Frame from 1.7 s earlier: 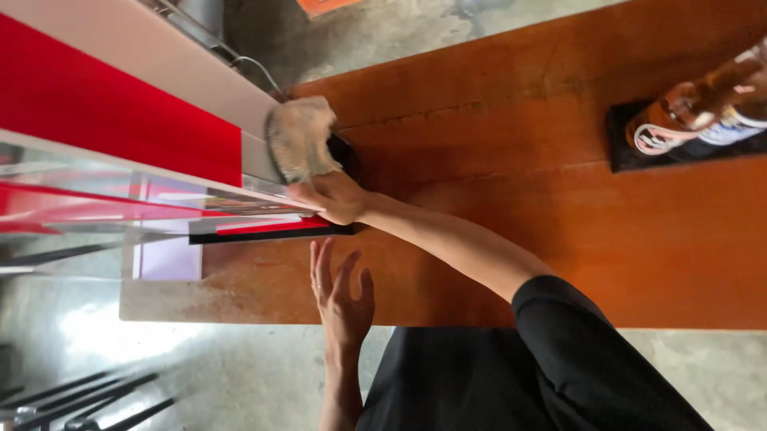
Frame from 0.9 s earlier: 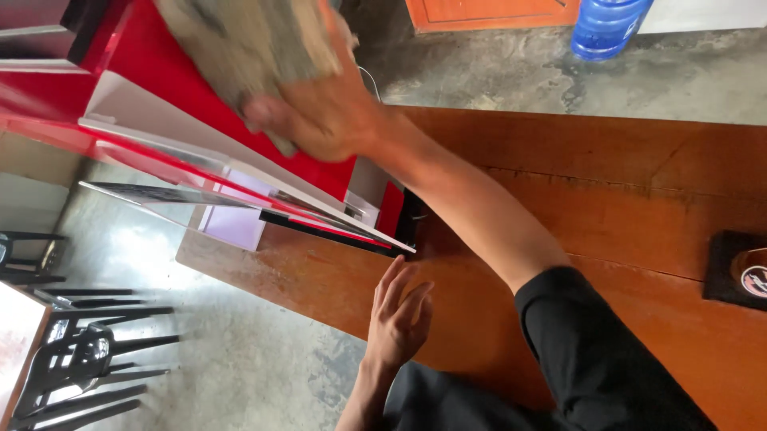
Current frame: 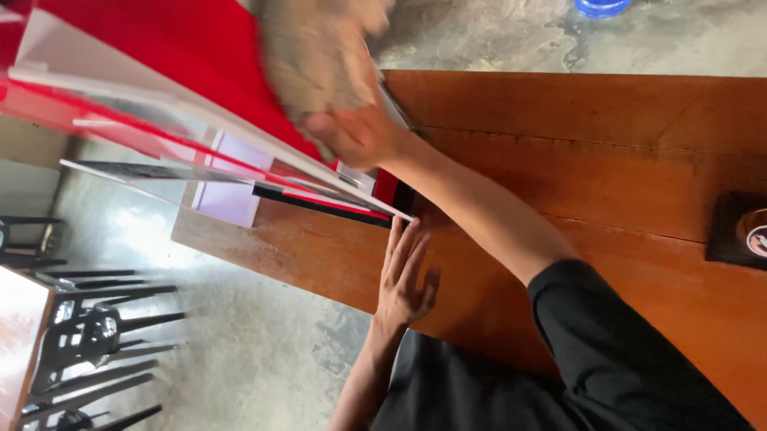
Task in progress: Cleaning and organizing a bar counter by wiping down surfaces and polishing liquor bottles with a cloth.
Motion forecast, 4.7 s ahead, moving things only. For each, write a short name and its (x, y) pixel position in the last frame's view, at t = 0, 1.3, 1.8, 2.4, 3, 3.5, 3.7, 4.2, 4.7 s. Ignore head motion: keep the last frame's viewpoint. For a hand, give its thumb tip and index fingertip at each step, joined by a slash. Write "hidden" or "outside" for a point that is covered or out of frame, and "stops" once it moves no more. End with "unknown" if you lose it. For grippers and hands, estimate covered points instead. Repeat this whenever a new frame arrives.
gray-beige cleaning cloth: (314, 60) (419, 193) (459, 262) (487, 174) (576, 154) (569, 227) (658, 306) (537, 284) (445, 308)
left hand: (431, 264)/(425, 233) (410, 289)/(415, 281) (374, 317)/(380, 315) (381, 326)/(385, 326) (427, 325)/(432, 324) (432, 336)/(437, 337) (427, 346)/(433, 348) (413, 328)/(418, 318) (416, 290)/(422, 278)
right hand: (315, 130)/(316, 89) (399, 225)/(404, 212) (449, 283)/(455, 274) (429, 186)/(441, 159) (518, 175)/(565, 145) (531, 239)/(559, 214) (602, 304)/(661, 286) (488, 288)/(522, 264) (431, 330)/(453, 312)

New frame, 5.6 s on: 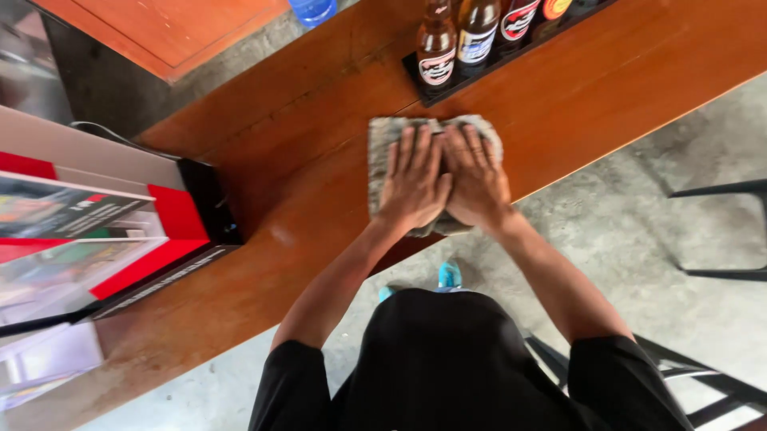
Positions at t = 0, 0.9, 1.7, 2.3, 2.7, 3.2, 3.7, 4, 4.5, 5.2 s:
gray-beige cleaning cloth: (434, 168) (497, 145) (288, 254) (220, 311) (164, 358) (106, 394) (120, 407) (155, 396) (355, 296) (347, 194)
purple Buy 5 Get 1 sign stand: (46, 369) (46, 369) (46, 369) outside (21, 341) (28, 357) (77, 370) (125, 352) (304, 235) (260, 133)
left hand: (449, 176)/(435, 136) (503, 153)/(503, 118) (291, 266)/(272, 236) outside outside outside outside outside/(98, 426) (267, 308)/(250, 298) (229, 184)/(209, 181)
right hand: (445, 178)/(444, 138) (501, 154)/(514, 111) (302, 257)/(287, 223) (218, 290)/(205, 278) (152, 343)/(130, 334) (54, 383)/(25, 355) (67, 388)/(77, 370) (117, 380)/(122, 342) (330, 272)/(352, 244) (320, 141)/(330, 134)

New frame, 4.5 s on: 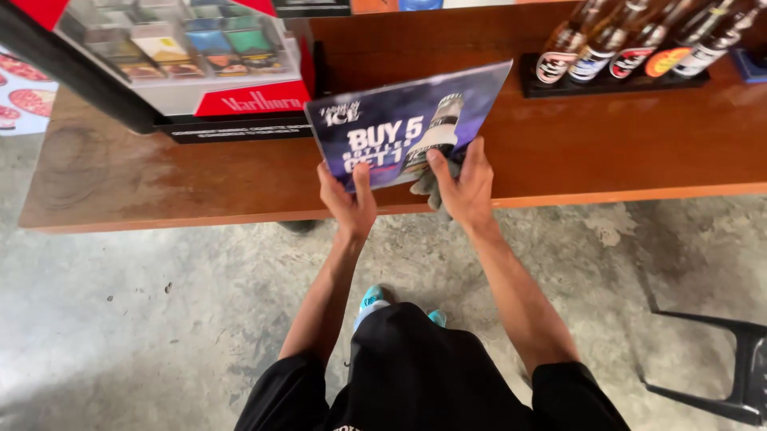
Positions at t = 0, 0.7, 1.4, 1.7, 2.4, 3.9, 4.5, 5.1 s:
gray-beige cleaning cloth: (434, 186) (439, 127) (427, 118) (428, 121) (428, 154) (477, 75) (546, 204) (590, 402)
purple Buy 5 Get 1 sign stand: (405, 129) (397, 49) (383, 44) (383, 45) (387, 58) stops
left hand: (358, 163)/(343, 153) (358, 69)/(345, 58) (341, 66)/(321, 40) (342, 71)/(318, 45) (414, 154)/(407, 128) (468, 161)/(472, 151) (571, 237)/(574, 228) (587, 372)/(581, 368)
right hand: (430, 150)/(451, 142) (444, 71)/(453, 71) (428, 68)/(434, 68) (426, 73)/(434, 72) (413, 135)/(425, 122) (458, 96)/(465, 73) (548, 231)/(556, 215) (621, 421)/(627, 421)

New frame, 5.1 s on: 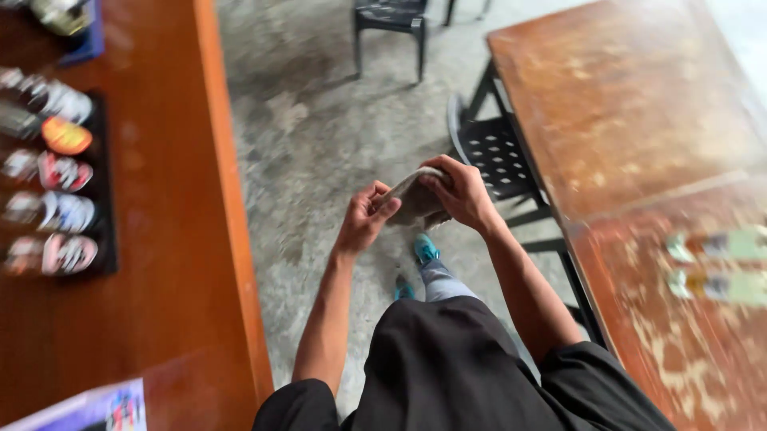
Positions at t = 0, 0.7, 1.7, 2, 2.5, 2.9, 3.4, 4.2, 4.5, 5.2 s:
gray-beige cleaning cloth: (416, 198) (640, 252) outside (759, 288) outside outside outside outside (746, 304) (721, 303)
clear Tanduay rum bottle: (721, 286) (721, 286) (737, 298) (734, 298) (745, 311) (749, 311) (732, 313) (737, 314) (732, 319) (712, 321)
left hand: (392, 199)/(391, 200) (681, 263)/(692, 268) outside outside outside outside outside outside outside (764, 303)/(753, 317)
right hand: (423, 180)/(422, 171) (725, 260)/(720, 258) outside outside outside outside outside outside outside outside

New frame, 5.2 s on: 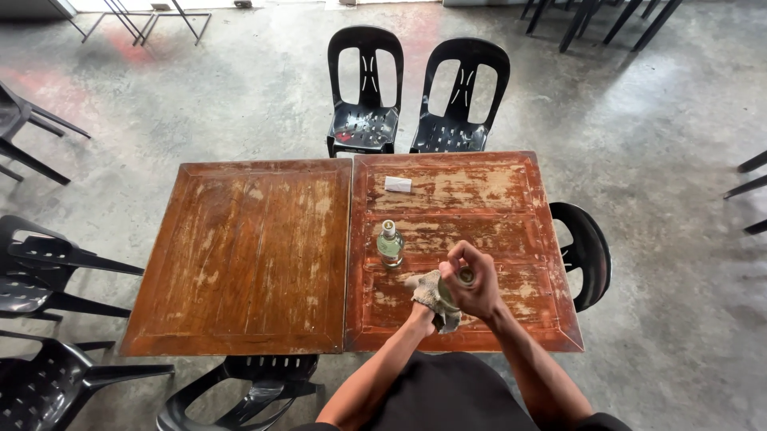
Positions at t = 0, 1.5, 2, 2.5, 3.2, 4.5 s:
gray-beige cleaning cloth: (434, 299) (436, 278) (450, 236) (408, 258) outside outside
clear Tanduay rum bottle: (455, 285) (481, 272) (460, 299) (446, 286) outside hidden
left hand: (438, 274)/(451, 279) (461, 282)/(462, 269) (446, 226)/(458, 215) (430, 259)/(442, 243) (314, 410)/(310, 407) outside
right hand: (449, 266)/(456, 270) (460, 306)/(459, 272) (443, 333)/(441, 295) (434, 321)/(432, 270) outside/(282, 429) unknown

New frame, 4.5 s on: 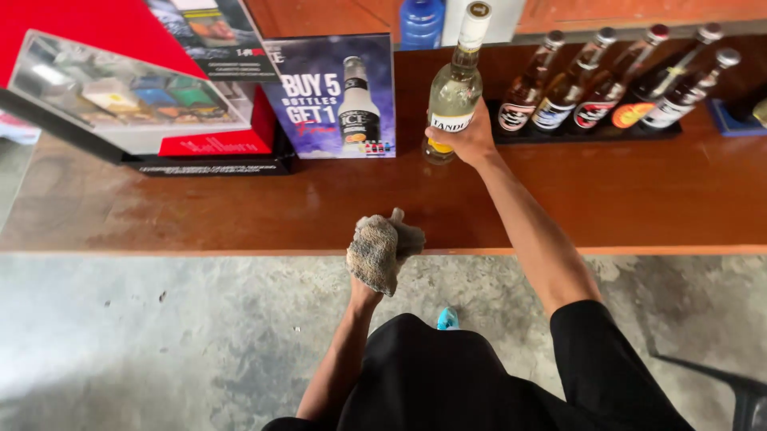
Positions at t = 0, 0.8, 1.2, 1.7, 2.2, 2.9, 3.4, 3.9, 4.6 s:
gray-beige cleaning cloth: (381, 249) (388, 239) (401, 232) (406, 229) (387, 223) (469, 193) (526, 208) (440, 218) (436, 213)
clear Tanduay rum bottle: (454, 96) (427, 82) (429, 82) (426, 82) (427, 83) (423, 90) (423, 90) (426, 85) (426, 83)
left hand: (406, 234)/(406, 228) (414, 236)/(403, 203) (426, 239)/(417, 207) (431, 237)/(422, 199) (405, 226)/(394, 204) (466, 225)/(478, 188) (530, 242)/(541, 212) (440, 248)/(452, 215) (437, 238)/(444, 199)
right hand: (428, 132)/(443, 93) (408, 118)/(418, 76) (417, 142)/(421, 114) (415, 142)/(423, 110) (421, 145)/(442, 99) (520, 220)/(534, 204) (549, 235)/(567, 225) (414, 147)/(440, 110) (432, 146)/(455, 113)

